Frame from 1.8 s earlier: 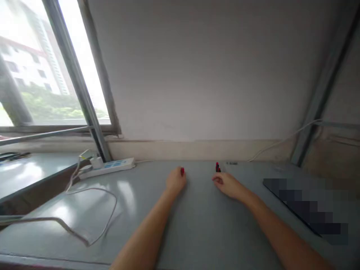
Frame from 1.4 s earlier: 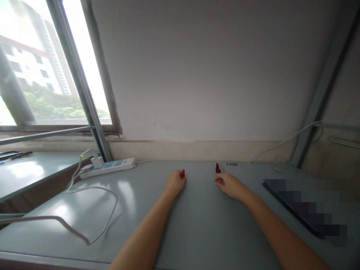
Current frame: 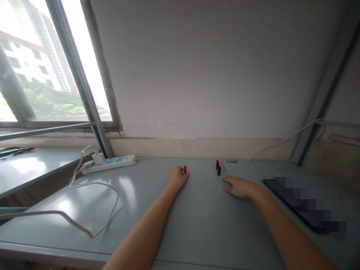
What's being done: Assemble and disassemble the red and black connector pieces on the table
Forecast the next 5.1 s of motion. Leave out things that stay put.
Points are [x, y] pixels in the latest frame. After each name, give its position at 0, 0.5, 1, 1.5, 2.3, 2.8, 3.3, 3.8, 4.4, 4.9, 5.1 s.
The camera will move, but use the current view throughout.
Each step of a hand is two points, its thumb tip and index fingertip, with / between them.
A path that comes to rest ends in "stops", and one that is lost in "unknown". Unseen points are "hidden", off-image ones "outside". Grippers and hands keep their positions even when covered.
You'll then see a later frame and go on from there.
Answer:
small black connector piece: [219, 172] [219, 172] [218, 172] [210, 178] [209, 179] [207, 178] [205, 176] [204, 173] [209, 175] [206, 176] [208, 178]
left hand: [187, 172]/[183, 171] [214, 181]/[217, 171] [216, 175]/[219, 170] [206, 177]/[208, 176] [205, 178]/[205, 177] [203, 177]/[204, 176] [200, 175]/[201, 174] [200, 175]/[200, 173] [205, 176]/[205, 175] stops

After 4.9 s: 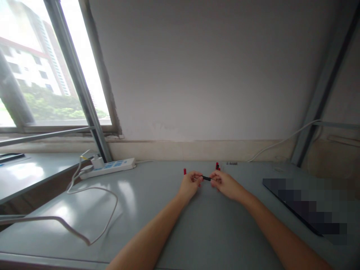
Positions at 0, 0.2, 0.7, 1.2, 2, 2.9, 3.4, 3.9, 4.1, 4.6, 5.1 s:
small black connector piece: [206, 178] [208, 181] [211, 179] [210, 180] [193, 171] stops
small red connector piece: [219, 172] [219, 172] [219, 172] [219, 172] [219, 172] [219, 172] [219, 172] [219, 172] [218, 172] [213, 177] [207, 178]
left hand: [202, 177]/[203, 176] [205, 178]/[205, 177] [187, 179]/[185, 182] [187, 174]/[186, 176] [192, 176]/[189, 178] [190, 177]/[188, 173] [214, 181]/[214, 178] [218, 178]/[217, 164] [218, 175]/[219, 169] [209, 178]/[211, 177] [202, 178]/[202, 177]
right hand: [212, 181]/[209, 180] [212, 185]/[210, 184] [216, 186]/[214, 186] [214, 187]/[213, 186] [195, 176]/[194, 176] [196, 178]/[196, 175] [224, 183]/[222, 179] unknown

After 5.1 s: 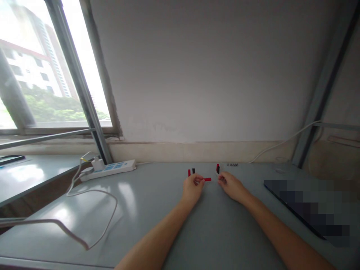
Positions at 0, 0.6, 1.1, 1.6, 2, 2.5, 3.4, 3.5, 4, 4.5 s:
small red connector piece: [208, 179] [206, 177] [211, 180] [209, 182] [204, 173] [200, 172] [199, 172] [199, 172] [200, 173] [196, 180]
left hand: [203, 180]/[203, 179] [203, 179]/[203, 178] [207, 180]/[207, 180] [206, 179]/[206, 178] [192, 170]/[194, 172] [189, 170]/[192, 173] [221, 179]/[223, 178] [219, 175]/[221, 172] [218, 177]/[218, 164] [217, 176]/[218, 167]
right hand: [220, 180]/[217, 179] [220, 171]/[220, 174] [212, 176]/[215, 179] [211, 185]/[209, 185] [204, 178]/[203, 179] [200, 176]/[200, 176] [225, 176]/[222, 177] [225, 178]/[222, 178] [224, 178]/[220, 176] [223, 179]/[220, 176]

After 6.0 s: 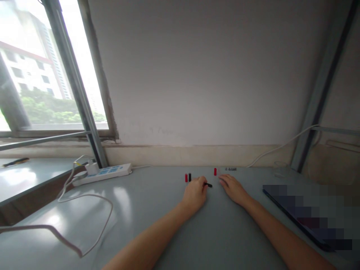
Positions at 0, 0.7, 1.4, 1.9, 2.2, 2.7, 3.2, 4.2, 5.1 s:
small black connector piece: [209, 185] [204, 184] [205, 183] [206, 186] [202, 183] [200, 176] stops
small red connector piece: [215, 172] [215, 172] [215, 172] [215, 172] [215, 172] [215, 172] [215, 172] [214, 172] [205, 185]
left hand: [205, 185]/[207, 184] [200, 184]/[199, 183] [204, 182]/[202, 184] [205, 183]/[202, 182] [200, 178]/[198, 179] [189, 174]/[190, 178] [200, 185]/[202, 188] [205, 190]/[208, 192] [203, 185]/[204, 184]
right hand: [221, 180]/[217, 177] [219, 175]/[220, 178] [216, 179]/[216, 180] [210, 190]/[208, 188] [205, 188]/[204, 188] [200, 181]/[200, 181] [214, 178]/[213, 181] [215, 175]/[215, 176] [211, 184]/[209, 184]

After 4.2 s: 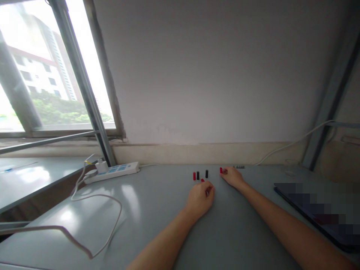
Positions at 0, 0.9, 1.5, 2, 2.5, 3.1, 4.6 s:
small red connector piece: [221, 170] [214, 183] [214, 180] [216, 182] [217, 174] [212, 174] [211, 173]
left hand: [213, 188]/[215, 190] [210, 183]/[211, 182] [212, 180]/[210, 180] [213, 183]/[212, 182] [203, 177]/[204, 178] [203, 180]/[205, 183] [210, 187]/[213, 190]
right hand: [221, 173]/[221, 174] [219, 182]/[216, 182] [223, 181]/[219, 181] [219, 184]/[215, 181] [218, 178]/[218, 179] [211, 178]/[211, 178] [221, 184]/[219, 188]

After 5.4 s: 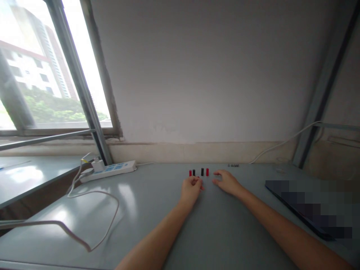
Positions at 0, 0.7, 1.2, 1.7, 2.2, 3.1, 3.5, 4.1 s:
small red connector piece: [207, 172] [208, 172] [208, 182] [211, 183] [208, 182] [210, 182] [220, 168] [217, 168]
left hand: [201, 179]/[203, 183] [201, 179]/[203, 182] [206, 182]/[205, 175] [207, 180]/[208, 183] [205, 177]/[206, 181] [209, 186]/[212, 182] [208, 186]/[211, 189] [210, 188]/[212, 192]
right hand: [213, 179]/[213, 174] [207, 177]/[207, 176] [210, 183]/[210, 185] [213, 183]/[214, 185] [213, 185]/[213, 185] [211, 185]/[211, 187] [219, 170]/[220, 172] [216, 170]/[217, 171]

